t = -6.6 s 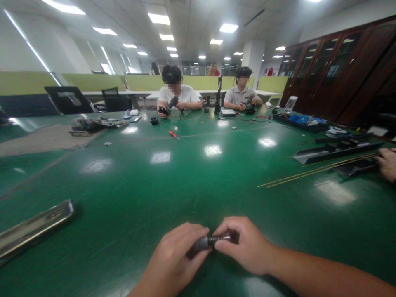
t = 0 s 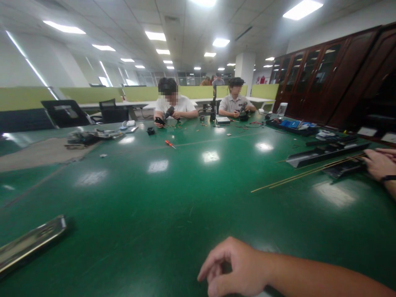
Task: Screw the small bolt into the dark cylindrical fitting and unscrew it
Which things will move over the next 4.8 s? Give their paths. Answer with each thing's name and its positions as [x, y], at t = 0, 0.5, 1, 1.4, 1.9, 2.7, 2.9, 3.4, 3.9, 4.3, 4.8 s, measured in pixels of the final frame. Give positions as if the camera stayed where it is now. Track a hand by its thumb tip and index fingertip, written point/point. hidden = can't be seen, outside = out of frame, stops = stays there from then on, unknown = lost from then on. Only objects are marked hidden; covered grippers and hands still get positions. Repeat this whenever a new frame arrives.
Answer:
dark cylindrical fitting: hidden hidden [136, 226] [192, 247] [197, 254] [199, 258] [199, 258] [197, 257] [196, 256] [195, 255] [193, 253]
small metal bolt: hidden hidden [132, 214] [204, 236] [217, 246] [220, 251] [220, 251] [219, 250] [218, 250] [217, 249] [216, 246]
right hand: outside/[196, 285] outside/[196, 285] [206, 269]/[200, 244] [211, 265]/[204, 224] [211, 270]/[206, 253] [210, 261]/[209, 259] [210, 261]/[210, 258] [211, 261]/[211, 259] [211, 259]/[211, 258] [211, 257]/[210, 255] [211, 256]/[211, 253]

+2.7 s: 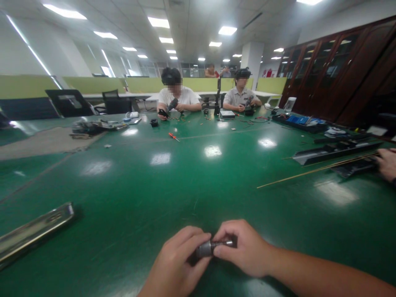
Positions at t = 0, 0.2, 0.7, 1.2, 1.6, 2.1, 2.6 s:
dark cylindrical fitting: [204, 250] [203, 250] [202, 249] [201, 248] [200, 246] [197, 245] [194, 243]
small metal bolt: [224, 243] [224, 243] [223, 243] [223, 242] [221, 241] [220, 239] [217, 237]
left hand: [206, 251]/[214, 240] [205, 250]/[213, 239] [204, 249]/[212, 238] [202, 248]/[211, 237] [201, 247]/[209, 236] [200, 245]/[206, 234] [197, 243]/[204, 231]
right hand: [215, 253]/[213, 250] [215, 253]/[214, 250] [215, 252]/[214, 251] [215, 251]/[215, 250] [216, 249]/[214, 247] [215, 248]/[215, 245] [216, 245]/[216, 243]

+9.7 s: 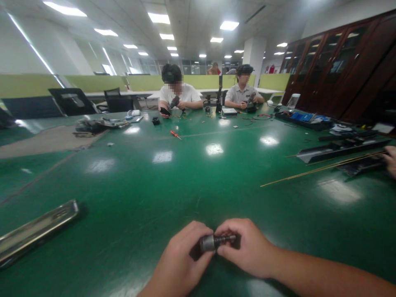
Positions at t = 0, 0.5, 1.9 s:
left hand: [209, 247]/[215, 241] [210, 247]/[216, 234] [202, 246]/[209, 234]

